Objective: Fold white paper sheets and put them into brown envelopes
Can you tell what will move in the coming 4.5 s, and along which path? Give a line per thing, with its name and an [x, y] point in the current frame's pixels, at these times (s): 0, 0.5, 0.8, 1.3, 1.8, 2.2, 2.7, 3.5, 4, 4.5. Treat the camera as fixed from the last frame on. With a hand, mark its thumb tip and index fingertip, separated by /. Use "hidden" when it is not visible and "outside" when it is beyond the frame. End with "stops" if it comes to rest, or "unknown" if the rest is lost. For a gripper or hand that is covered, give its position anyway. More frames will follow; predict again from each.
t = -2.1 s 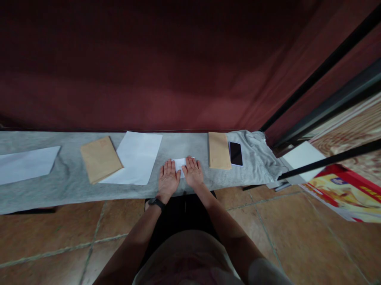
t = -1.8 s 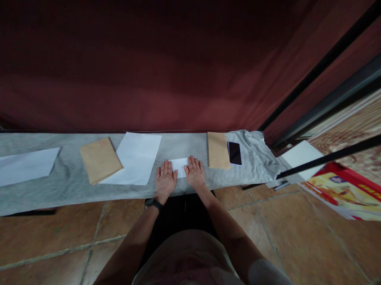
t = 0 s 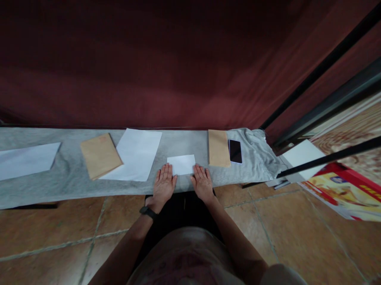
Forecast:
left hand: [175, 177]/[171, 166] [180, 175]/[178, 164] [187, 174]/[189, 164] [184, 170]/[182, 159] [180, 167]/[174, 157] [180, 168]/[174, 157] [179, 169]/[174, 158] [180, 168]/[174, 158] [179, 168]/[173, 158] [176, 169]/[170, 159]
right hand: [192, 178]/[193, 167] [192, 176]/[194, 166] [189, 173]/[189, 165] [188, 172]/[189, 163] [188, 172]/[189, 163] [187, 170]/[189, 163] [181, 168]/[182, 160] [188, 165]/[191, 157] [190, 166]/[194, 157] [192, 167]/[195, 158]

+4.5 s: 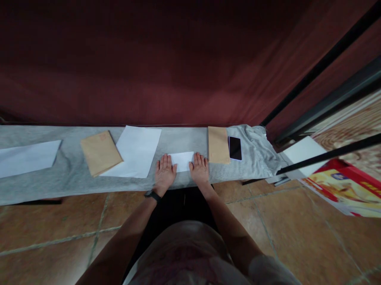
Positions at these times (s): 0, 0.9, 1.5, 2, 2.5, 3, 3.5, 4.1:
left hand: [175, 166]/[169, 156] [188, 174]/[187, 162] [183, 175]/[181, 162] stops
right hand: [191, 163]/[195, 155] [192, 163]/[195, 155] [192, 164]/[194, 155] [192, 165]/[195, 156] [189, 166]/[190, 158] [183, 173]/[184, 163] [189, 173]/[191, 163] [191, 173]/[191, 163]

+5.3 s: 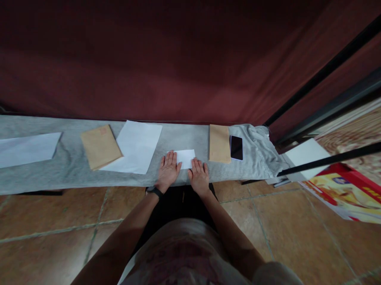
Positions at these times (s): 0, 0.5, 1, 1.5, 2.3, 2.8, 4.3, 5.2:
right hand: [189, 171]/[192, 160] [189, 169]/[191, 161] [182, 164]/[183, 157] [185, 159]/[185, 151] [188, 163]/[191, 154] [190, 168]/[193, 158] [190, 175]/[192, 164] [185, 168]/[187, 159]

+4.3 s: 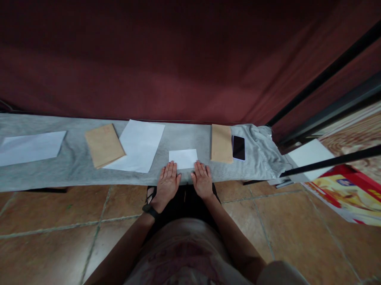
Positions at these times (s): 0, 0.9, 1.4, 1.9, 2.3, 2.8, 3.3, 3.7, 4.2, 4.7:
left hand: [179, 176]/[176, 164] [184, 170]/[183, 158] [179, 165]/[174, 155] [195, 163]/[193, 154] [186, 161]/[182, 150] [180, 162]/[177, 152] [180, 162]/[177, 152] [180, 162]/[177, 152] [180, 162]/[175, 152] [179, 166]/[173, 155]
right hand: [192, 174]/[195, 164] [188, 167]/[189, 158] [189, 167]/[193, 157] [193, 168]/[192, 157] [191, 166]/[192, 157] [185, 160]/[186, 153] [185, 159]/[188, 150] [189, 159]/[193, 150] [190, 161]/[195, 152] [191, 164]/[195, 155]

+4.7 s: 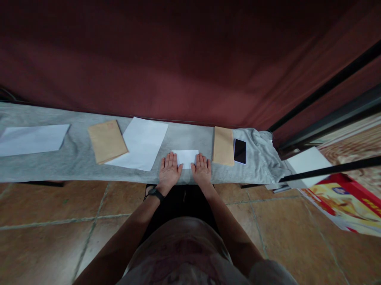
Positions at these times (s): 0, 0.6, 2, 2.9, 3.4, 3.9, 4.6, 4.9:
brown envelope: [108, 141] [108, 141] [109, 139] [91, 147] [162, 166] [168, 174] [178, 186] [179, 191]
left hand: [181, 165]/[175, 155] [180, 166]/[175, 155] [119, 149]/[100, 152] [107, 165]/[104, 164] [172, 180]/[167, 181] [181, 188]/[181, 188] [178, 199]/[185, 176] [179, 203]/[188, 183]
right hand: [193, 165]/[197, 156] [191, 173]/[194, 163] [179, 172]/[178, 163] [179, 172]/[178, 163] [181, 173]/[177, 174] unknown

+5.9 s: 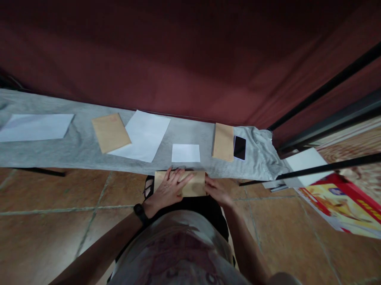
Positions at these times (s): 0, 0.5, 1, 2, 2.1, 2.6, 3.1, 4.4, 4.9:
folded white paper: [186, 153] [186, 153] [186, 153] [186, 152] [186, 152] [190, 143] [192, 154] [189, 156] [190, 160]
brown envelope: [180, 184] [185, 187] [184, 187] [149, 170] [150, 170] [146, 169] [150, 169] [158, 168] [164, 167]
left hand: [180, 193]/[193, 176] [180, 199]/[192, 180] [179, 195]/[191, 179] [151, 179]/[149, 159] [152, 179]/[148, 159] [149, 179]/[143, 159] [154, 180]/[149, 159] [163, 177]/[158, 156] [168, 178]/[166, 156]

